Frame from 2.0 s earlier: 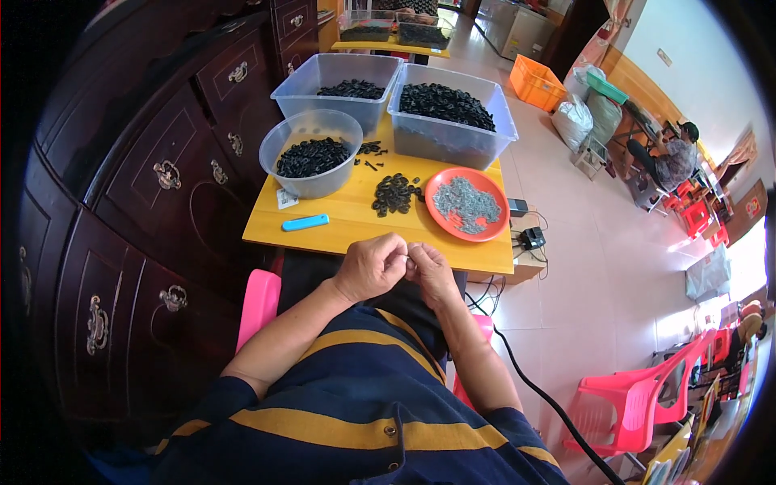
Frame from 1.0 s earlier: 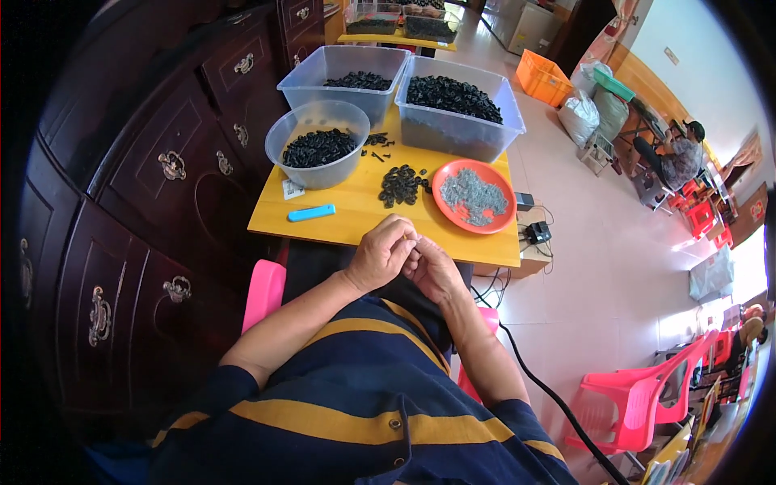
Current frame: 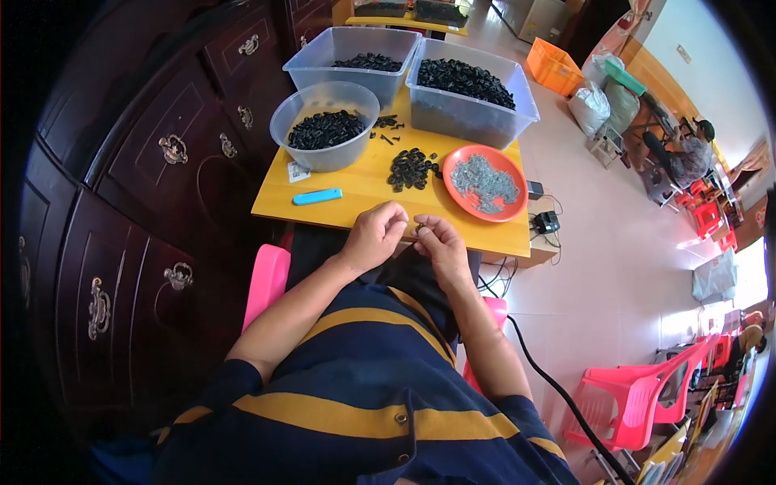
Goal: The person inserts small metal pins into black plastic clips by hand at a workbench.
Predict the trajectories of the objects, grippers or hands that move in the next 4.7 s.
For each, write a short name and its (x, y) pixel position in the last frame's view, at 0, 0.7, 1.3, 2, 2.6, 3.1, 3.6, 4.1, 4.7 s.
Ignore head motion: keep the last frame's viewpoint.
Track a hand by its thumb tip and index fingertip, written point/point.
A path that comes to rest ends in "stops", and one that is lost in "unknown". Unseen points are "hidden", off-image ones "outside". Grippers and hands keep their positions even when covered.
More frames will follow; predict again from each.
small black plastic clip cap: hidden hidden hidden hidden (395, 182) (397, 193) (399, 205) (401, 218) (410, 224)
left hand: (401, 223)/(400, 220) (404, 224)/(402, 222) (407, 227)/(403, 226) (407, 200)/(405, 195) (393, 186)/(395, 177) (395, 184)/(394, 181) (388, 197)/(390, 195) (400, 215)/(406, 212) (411, 229)/(418, 218)
right hand: (421, 229)/(418, 221) (415, 232)/(415, 224) (415, 233)/(414, 226) (434, 221)/(434, 214) (434, 220)/(433, 214) (430, 222)/(430, 216) (428, 223)/(426, 216) stops

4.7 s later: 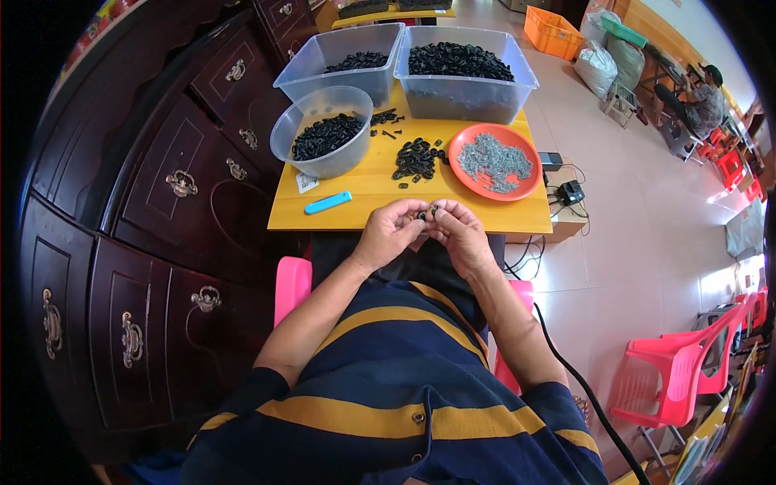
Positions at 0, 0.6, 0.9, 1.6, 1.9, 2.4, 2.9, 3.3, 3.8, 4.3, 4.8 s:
small black plastic clip body: (433, 211) (434, 209) (429, 212) (423, 218) (422, 217) (424, 216) (420, 220) stops
left hand: (422, 221)/(428, 208) (416, 221)/(426, 211) (409, 221)/(422, 213) (409, 224)/(412, 218) (408, 225)/(408, 217) (408, 223)/(411, 211) stops
right hand: (439, 211)/(433, 207) (441, 210)/(437, 204) (437, 211)/(433, 206) (431, 215)/(428, 210) (428, 217)/(425, 213) (429, 215)/(426, 211) (426, 219)/(424, 212) (424, 220)/(421, 214) stops

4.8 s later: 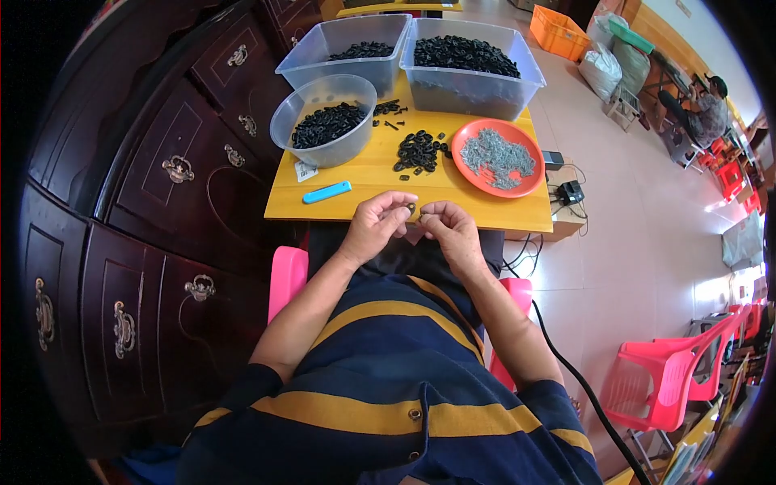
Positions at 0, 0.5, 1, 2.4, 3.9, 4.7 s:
left hand: (407, 212)/(415, 201) (409, 213)/(416, 202) (410, 215)/(417, 203) (421, 222)/(423, 204) (414, 224)/(418, 208) (392, 156)/(398, 142)
right hand: (426, 217)/(424, 213) (424, 218)/(422, 212) (424, 218)/(422, 213) (430, 212)/(426, 215) (422, 212)/(417, 220) (413, 242)/(411, 231)

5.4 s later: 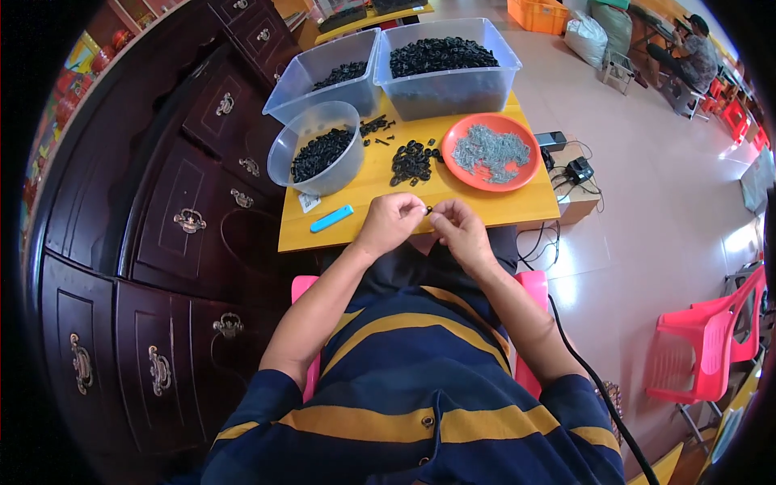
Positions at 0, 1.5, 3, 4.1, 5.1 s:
left hand: (420, 209)/(420, 210) (415, 210)/(412, 208) (418, 214)/(419, 201) (419, 217)/(422, 204) (391, 198)/(385, 184)

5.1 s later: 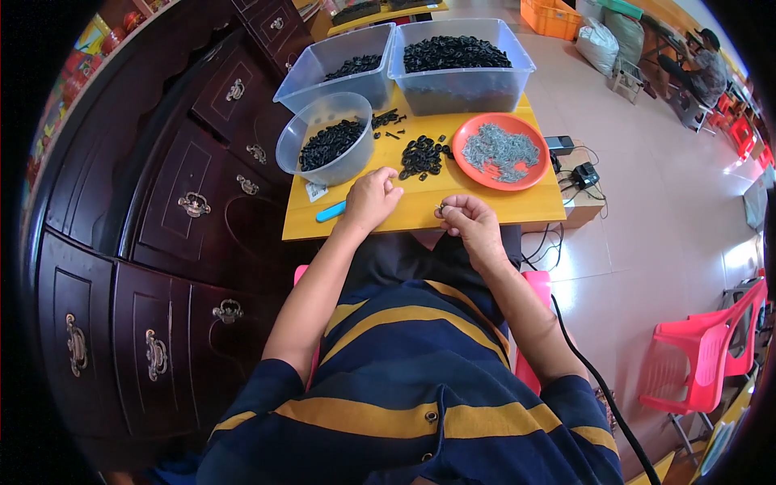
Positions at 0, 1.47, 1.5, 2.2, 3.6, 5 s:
small black plastic clip cap: hidden (403, 169) (403, 169) (420, 209) (407, 207) (416, 219)
left hand: (400, 191)/(395, 177) (399, 172)/(397, 169) (399, 173)/(398, 169) (424, 216)/(426, 205) (409, 209)/(411, 203) (419, 229)/(420, 210)
right hand: (445, 209)/(444, 204) (446, 209)/(444, 204) (446, 209)/(444, 205) (443, 210)/(441, 206) (445, 208)/(444, 207) (436, 219)/(434, 218)

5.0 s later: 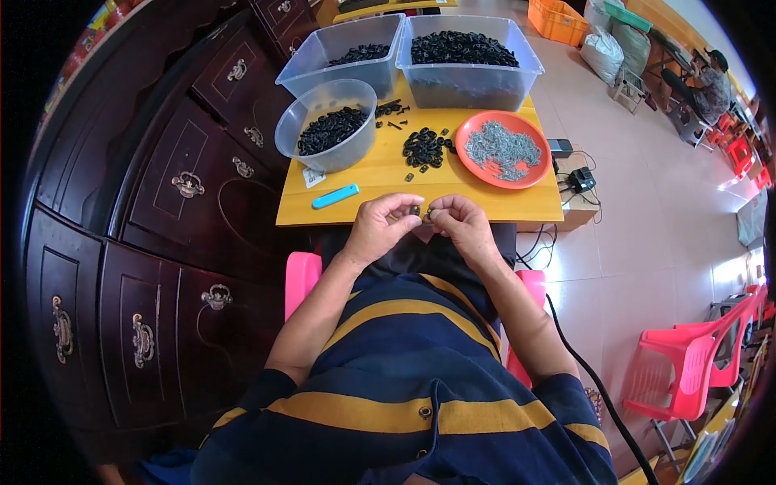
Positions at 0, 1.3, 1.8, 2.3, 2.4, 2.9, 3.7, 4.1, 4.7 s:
small black plastic clip cap: (415, 211) (416, 213) (418, 214) (420, 215) (420, 215) (420, 216) (420, 218) (414, 208) (410, 191)

